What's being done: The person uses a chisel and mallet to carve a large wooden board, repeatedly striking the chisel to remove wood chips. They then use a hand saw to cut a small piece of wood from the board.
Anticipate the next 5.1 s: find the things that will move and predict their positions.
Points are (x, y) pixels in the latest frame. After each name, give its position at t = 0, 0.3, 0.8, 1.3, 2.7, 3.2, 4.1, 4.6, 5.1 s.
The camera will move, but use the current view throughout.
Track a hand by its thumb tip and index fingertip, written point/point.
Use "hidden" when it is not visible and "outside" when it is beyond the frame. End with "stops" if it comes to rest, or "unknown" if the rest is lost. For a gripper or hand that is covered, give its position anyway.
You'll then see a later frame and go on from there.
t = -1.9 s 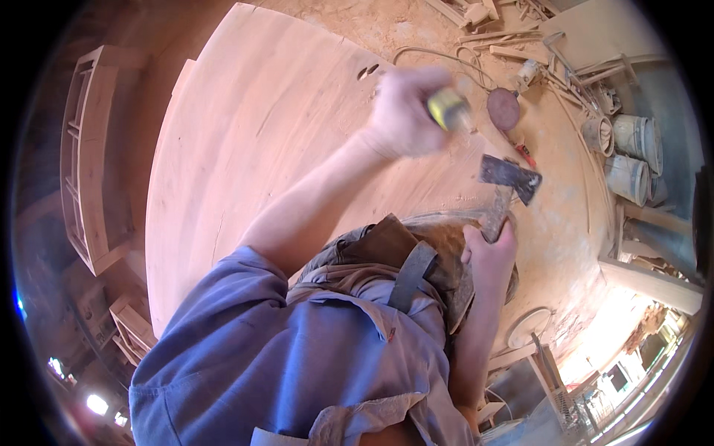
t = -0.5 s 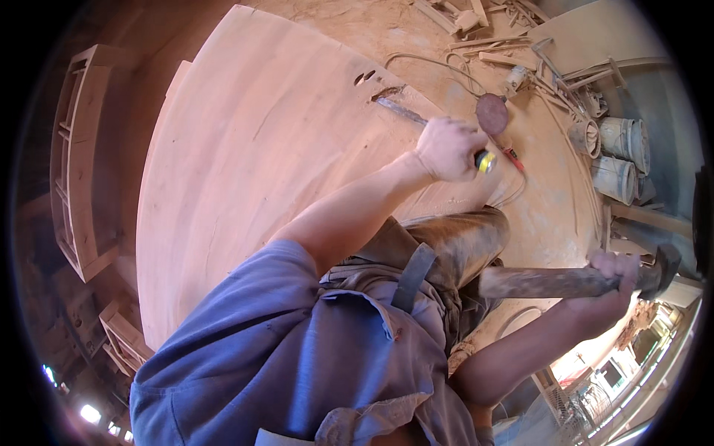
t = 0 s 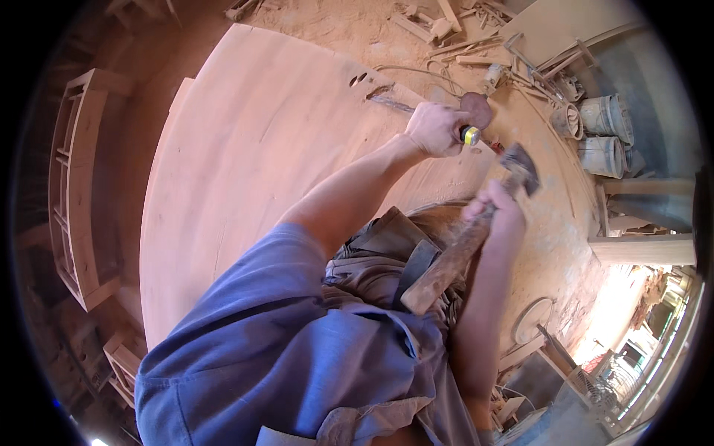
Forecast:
chisel with yellow and black handle: (426, 116) (423, 120) (412, 128) (426, 119) (427, 118) (422, 129) (415, 126) (422, 122) (425, 120)
wooden-handled hatchet hammer: (482, 221) (458, 215) (477, 241) (508, 240) (464, 221) (478, 234) (523, 247) (468, 240) (442, 233)
left hand: (461, 133)/(457, 127) (455, 144)/(454, 138) (437, 159)/(435, 153) (451, 147)/(448, 138) (448, 143)/(452, 142) (443, 161)/(446, 156) (434, 159)/(434, 151) (442, 154)/(444, 149) (445, 149)/(448, 147)
right hand: (495, 182)/(492, 195) (468, 184)/(467, 198) (489, 208)/(488, 219) (535, 204)/(530, 213) (467, 187)/(467, 198) (488, 198)/(488, 207) (546, 214)/(545, 223) (480, 208)/(476, 223) (445, 197)/(446, 209)

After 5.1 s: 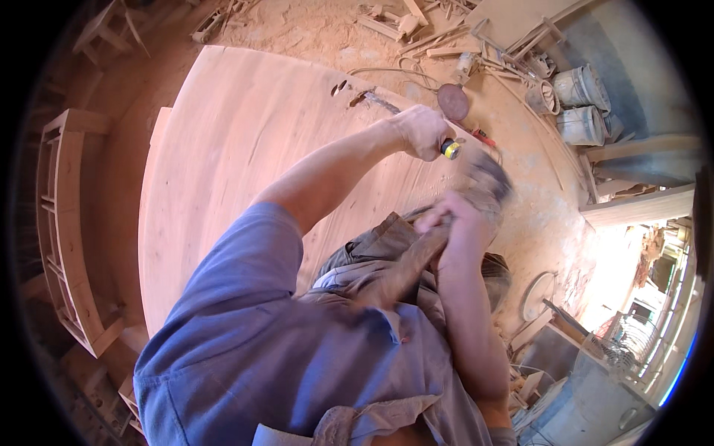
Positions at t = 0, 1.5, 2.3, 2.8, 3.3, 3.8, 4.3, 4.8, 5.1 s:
chisel with yellow and black handle: (411, 119) (323, 110) (355, 46) (366, 50) (361, 47) (380, 50) (387, 52) (324, 46) (345, 49)
wooden-handled hatchet hammer: (446, 229) (454, 205) (480, 199) (491, 198) (510, 181) (547, 148) (457, 67) (471, 187) (467, 173)
left hand: (434, 145)/(437, 142) (359, 102)/(355, 95) (365, 15)/(355, 26) (387, 30)/(378, 38) (376, 27)/(366, 37) (408, 55)/(395, 58) (412, 59)/(400, 59) (322, 11)/(317, 18) (348, 19)/(343, 24)
right hand: (444, 193)/(447, 204) (444, 181)/(446, 185) (475, 175)/(477, 174) (487, 174)/(488, 173) (504, 161)/(505, 160) (532, 127)/(539, 130) (459, 102)/(465, 95) (454, 201)/(459, 201) (453, 189)/(458, 188)

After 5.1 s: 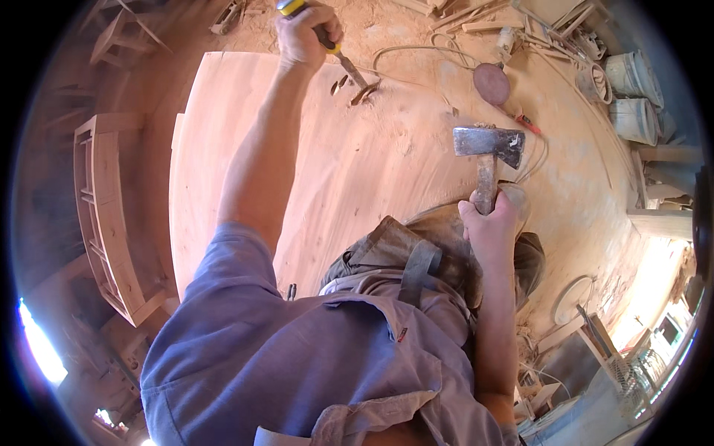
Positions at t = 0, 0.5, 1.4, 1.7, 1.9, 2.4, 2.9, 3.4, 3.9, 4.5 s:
chisel with yellow and black handle: (331, 47) (384, 54) (345, 105) (388, 168) (311, 111) (289, 106) (292, 97) (275, 92) (326, 166) (279, 66)
wooden-handled hatchet hammer: (486, 184) (554, 111) (501, 201) (493, 195) (485, 194) (451, 146) (433, 119) (430, 157) (451, 190) (469, 193)
left hand: (329, 12)/(323, 18) (409, 61)/(401, 63) (363, 106)/(364, 104) (412, 174)/(421, 166) (345, 110)/(339, 93) (320, 113)/(309, 90) (324, 111)/(317, 86) (333, 98)/(324, 78) (400, 180)/(403, 157) (276, 30)/(276, 34)
right hand: (466, 203)/(475, 200) (479, 109)/(492, 101) (483, 203)/(490, 202) (477, 202)/(482, 200) (473, 204)/(478, 203) (447, 161)/(453, 156) (429, 135)/(438, 123) (438, 180)/(445, 165) (452, 216)/(466, 201) (461, 220)/(480, 206)

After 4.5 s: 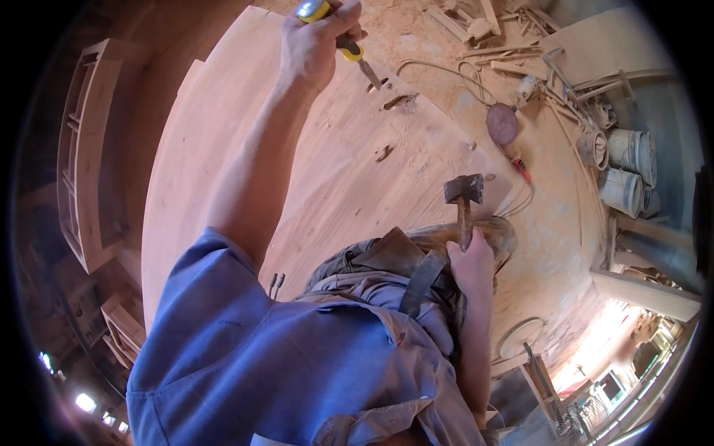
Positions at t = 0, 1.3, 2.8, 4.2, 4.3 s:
chisel with yellow and black handle: (350, 49) (336, 183) (324, 205) stops
wooden-handled hatchet hammer: (464, 221) (470, 224) (484, 259) hidden hidden
left hand: (355, 11)/(351, 15) (384, 195)/(395, 175) (444, 156)/(447, 135) (437, 134)/(416, 103) (436, 135)/(415, 104)
right hand: (452, 243)/(470, 234) (455, 247)/(467, 243) (504, 236)/(501, 240) (531, 133)/(525, 128) (526, 127)/(520, 123)

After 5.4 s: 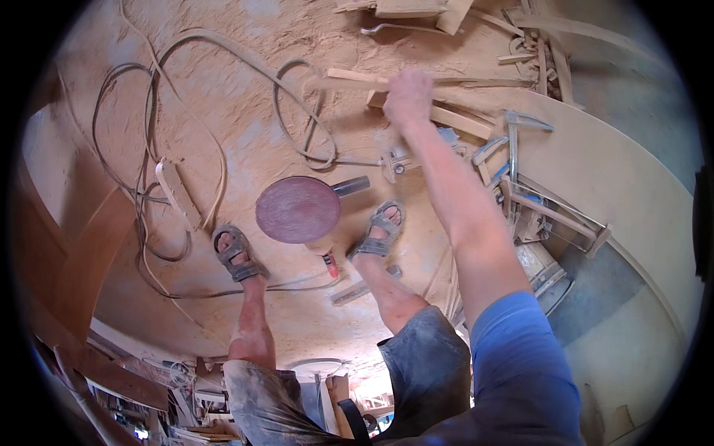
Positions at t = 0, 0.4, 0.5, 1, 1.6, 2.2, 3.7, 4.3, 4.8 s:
long thin curved wood strip: (424, 80) (367, 122) (383, 121) (275, 214) (44, 309) (50, 322) (123, 260) (103, 242) (86, 158)
right hand: (392, 92)/(393, 86) (363, 135)/(368, 126) (373, 130)/(378, 116) (267, 212)/(268, 213) (59, 305)/(33, 276) (72, 325)/(57, 290) (268, 381)/(214, 345) (222, 357)/(162, 306) (167, 319)/(174, 259)

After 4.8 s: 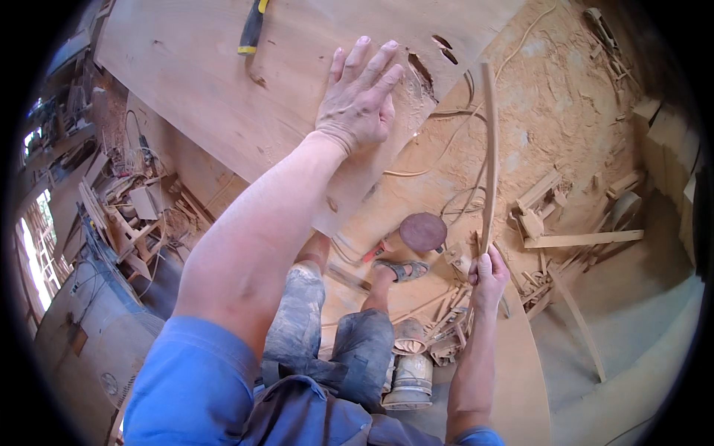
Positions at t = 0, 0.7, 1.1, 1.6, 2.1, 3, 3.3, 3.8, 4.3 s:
long thin curved wood strip: (492, 178) (472, 184) (476, 172) (482, 167) (475, 173) (478, 173) (477, 175) (440, 272) (416, 330)
left hand: (381, 97)/(398, 71) (384, 98)/(400, 69) (384, 98)/(403, 68) (385, 92)/(401, 65) (387, 95)/(396, 57) (390, 94)/(405, 64) (392, 96)/(404, 65) (365, 126)/(373, 94) (249, 323)/(248, 314)
right hand: (481, 252)/(480, 239) (476, 246)/(457, 247) (478, 244)/(488, 231) (487, 240)/(493, 226) (482, 173)/(474, 163) (473, 160)/(469, 181) (473, 161)/(470, 183) (454, 252)/(436, 271) (411, 366)/(413, 367)

